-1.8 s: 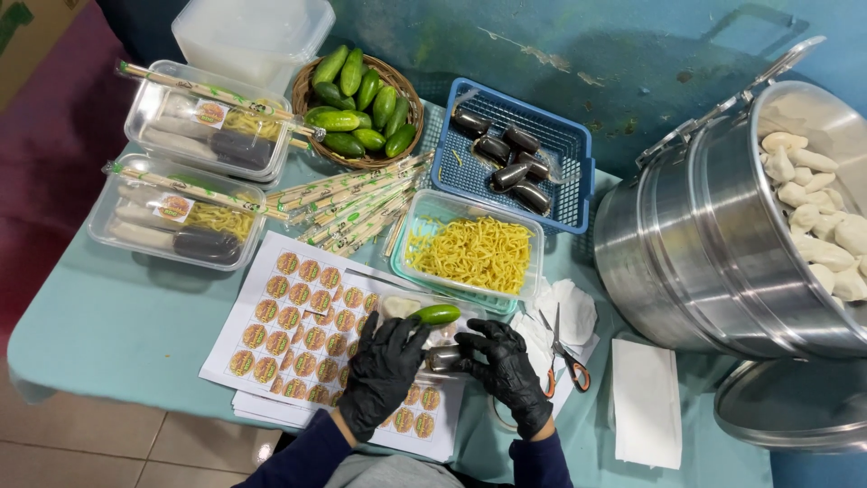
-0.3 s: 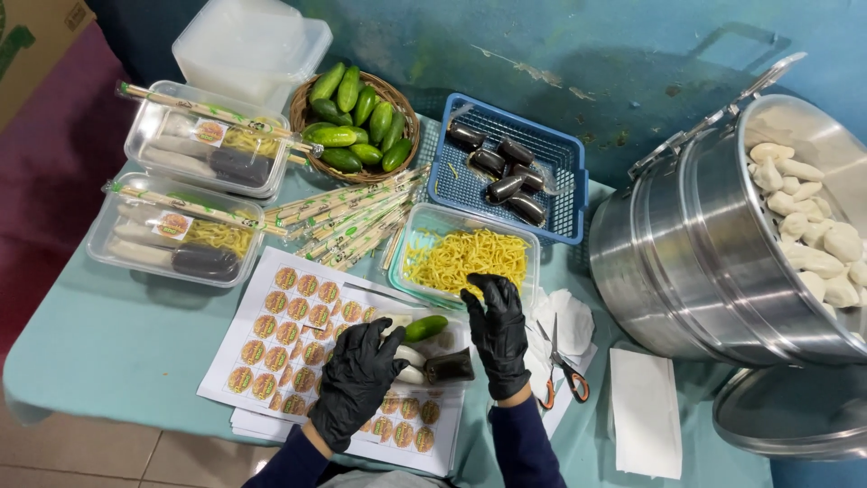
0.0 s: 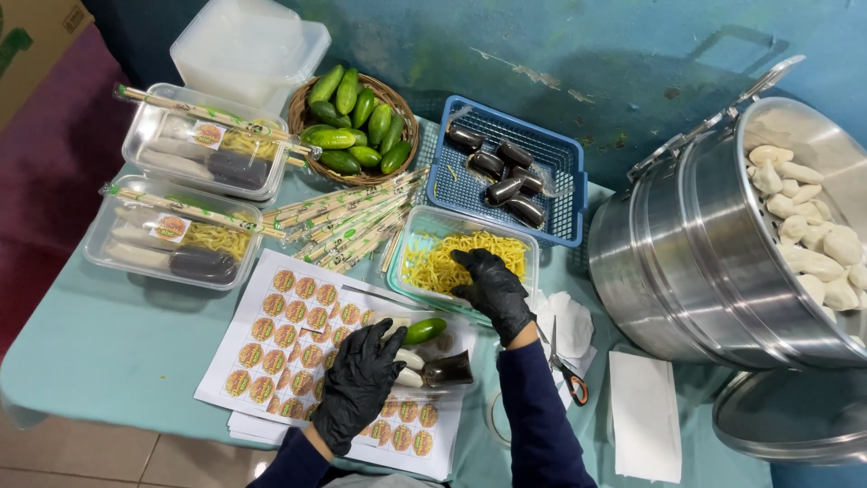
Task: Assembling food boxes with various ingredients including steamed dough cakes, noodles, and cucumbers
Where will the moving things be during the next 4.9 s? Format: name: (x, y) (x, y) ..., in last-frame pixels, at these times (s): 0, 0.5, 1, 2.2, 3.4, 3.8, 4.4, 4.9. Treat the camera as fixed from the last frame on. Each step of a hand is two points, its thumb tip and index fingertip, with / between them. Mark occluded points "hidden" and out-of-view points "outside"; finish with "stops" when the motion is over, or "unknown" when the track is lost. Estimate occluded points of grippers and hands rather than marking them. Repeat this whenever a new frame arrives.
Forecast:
bunch of yellow noodles: hidden (468, 261) (521, 257) (569, 354) (439, 349) (441, 348) (434, 354) (434, 349)
right hand: (455, 290)/(453, 253) (463, 256)/(459, 245) (549, 245)/(547, 242) (583, 338)/(587, 327) (449, 387)/(444, 356) (437, 391)/(431, 373) (435, 369)/(423, 353) (448, 366)/(449, 334)

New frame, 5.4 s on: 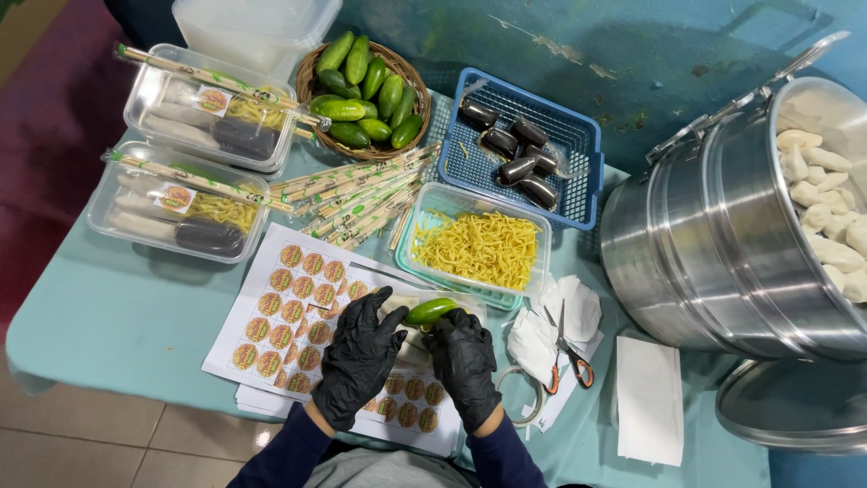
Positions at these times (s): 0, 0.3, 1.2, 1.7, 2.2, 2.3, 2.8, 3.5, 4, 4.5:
left hand: (399, 330)/(404, 307) (397, 330)/(400, 307) (376, 311)/(383, 283) (420, 337)/(423, 310) (411, 333)/(420, 303) (410, 332)/(417, 306) stops
right hand: (432, 334)/(434, 322) (462, 326)/(454, 319) (483, 353)/(488, 354) (481, 331)/(466, 314) (448, 261)/(450, 226) (441, 259)/(447, 224) (472, 239)/(463, 224) (501, 250)/(490, 236) (476, 324)/(463, 315) (442, 348)/(449, 333)

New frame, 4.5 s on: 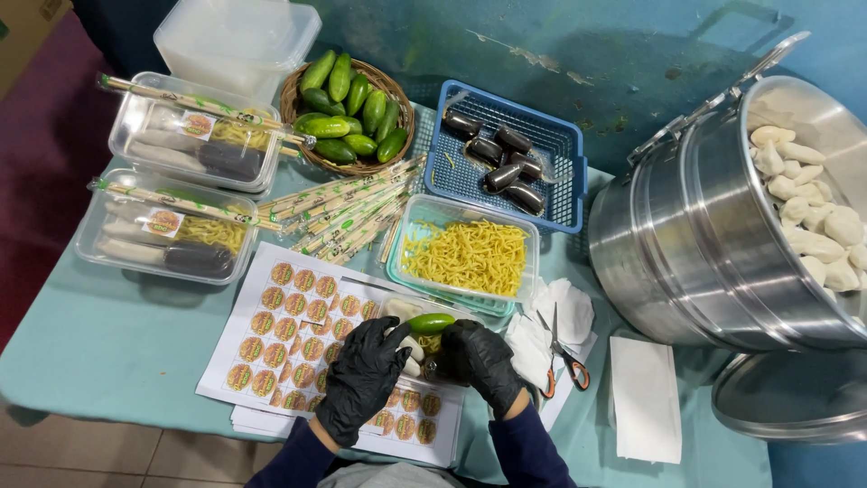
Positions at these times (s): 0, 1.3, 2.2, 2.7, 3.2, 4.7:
left hand: (403, 348)/(409, 323) (403, 348)/(408, 323) (409, 345)/(416, 312) (394, 337)/(407, 300) (415, 321)/(427, 288) (432, 307)/(440, 269)
right hand: (437, 359)/(443, 344) (469, 249)/(472, 234) (458, 328)/(455, 319) (461, 336)/(461, 327) (464, 313)/(475, 295) (455, 299)/(479, 269)

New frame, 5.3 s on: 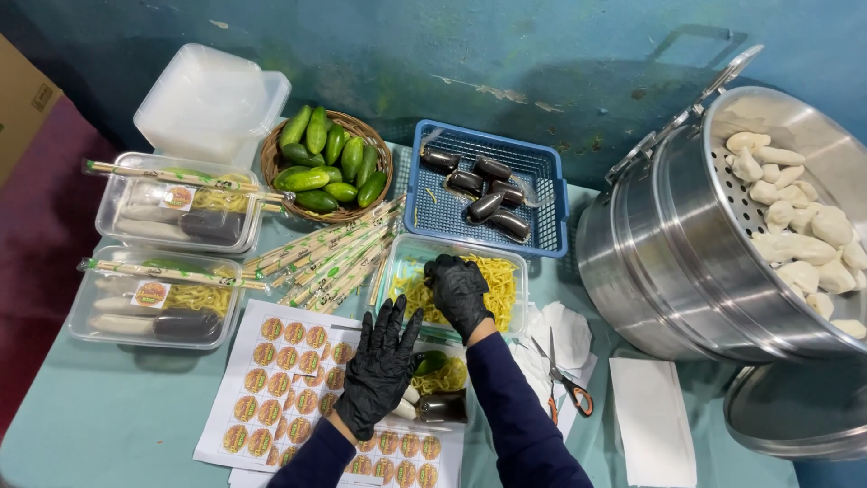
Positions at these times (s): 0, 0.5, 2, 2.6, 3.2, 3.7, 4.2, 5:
small pinch of yellow noodles: hidden hidden (456, 291) (489, 329) (445, 374) stops
left hand: (415, 351)/(421, 315) (405, 351)/(420, 316) (404, 343)/(401, 309) (402, 346)/(402, 313) (403, 348)/(402, 313) (393, 349)/(388, 314) (291, 351)/(269, 329) (354, 385)/(344, 361)
right hand: (433, 282)/(428, 277) (477, 265)/(465, 253) (464, 293)/(449, 278) (508, 324)/(490, 307) (454, 382)/(447, 369) (452, 394)/(441, 382) (494, 396)/(497, 392) (468, 406)/(460, 397)

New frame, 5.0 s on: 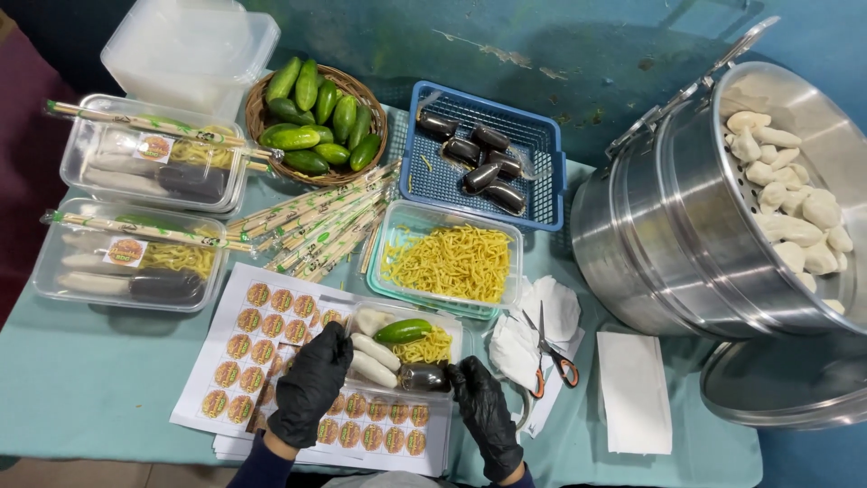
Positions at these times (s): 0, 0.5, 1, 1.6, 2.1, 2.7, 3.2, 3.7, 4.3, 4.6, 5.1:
clear plastic food box: (400, 351) (380, 347) (393, 351) (404, 356) stops
clear plastic lid: (402, 357) (409, 364) (497, 385) (404, 356) stops
bunch of yellow noodles: (424, 347) (406, 337) (417, 343) (422, 348) (422, 348) (422, 348) (422, 348) (422, 348) hidden hidden hidden
small pinch of yellow noodles: (429, 344) (413, 333) (423, 340) (428, 346) (428, 346) (428, 346) (428, 346) hidden hidden hidden hidden
left hand: (344, 352)/(335, 328) (315, 347)/(312, 358) (340, 353)/(336, 339) (347, 353)/(332, 324) (378, 347)/(365, 311) (376, 342)/(375, 304) (369, 349)/(392, 310) (389, 346)/(393, 312) (397, 354)/(417, 320) (394, 350)/(416, 319) (402, 350)/(414, 317)
right hand: (459, 375)/(451, 366) (473, 349)/(478, 352) (544, 385)/(579, 361) (364, 350)/(364, 342) (468, 347)/(483, 322) (436, 357)/(456, 329) (437, 360)/(446, 321) (430, 354)/(443, 319) (409, 355)/(419, 319) (414, 359)/(418, 322) (420, 349)/(418, 318)

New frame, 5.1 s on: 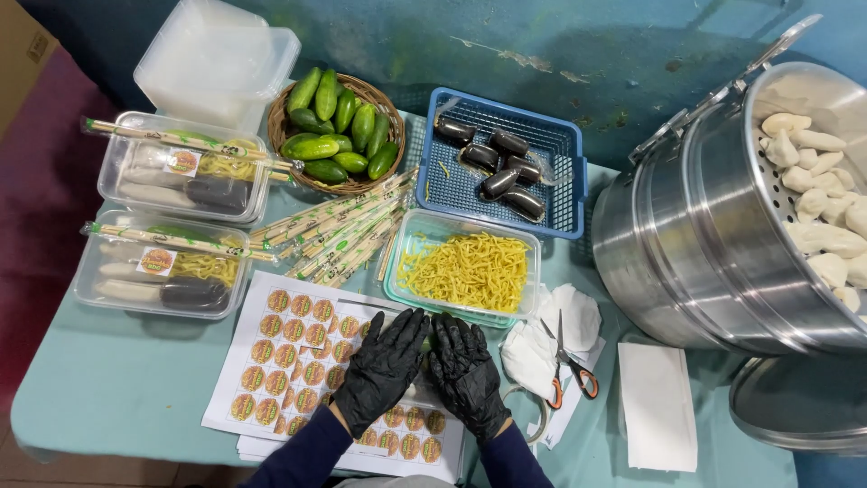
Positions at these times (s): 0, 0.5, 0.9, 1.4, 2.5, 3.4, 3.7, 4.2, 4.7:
left hand: (417, 357)/(428, 325) (417, 358)/(426, 325) (415, 357)/(428, 325) (417, 357)/(428, 324) (406, 357)/(427, 326) (429, 365)/(439, 331) (425, 363)/(438, 330) (424, 351)/(417, 315) (404, 345)/(404, 308)
right hand: (434, 358)/(432, 327) (429, 358)/(436, 324) (424, 360)/(434, 326) (445, 358)/(452, 325) (420, 365)/(430, 331) (437, 361)/(447, 327) (435, 361)/(444, 327) (441, 359)/(465, 325) (454, 361)/(465, 330)

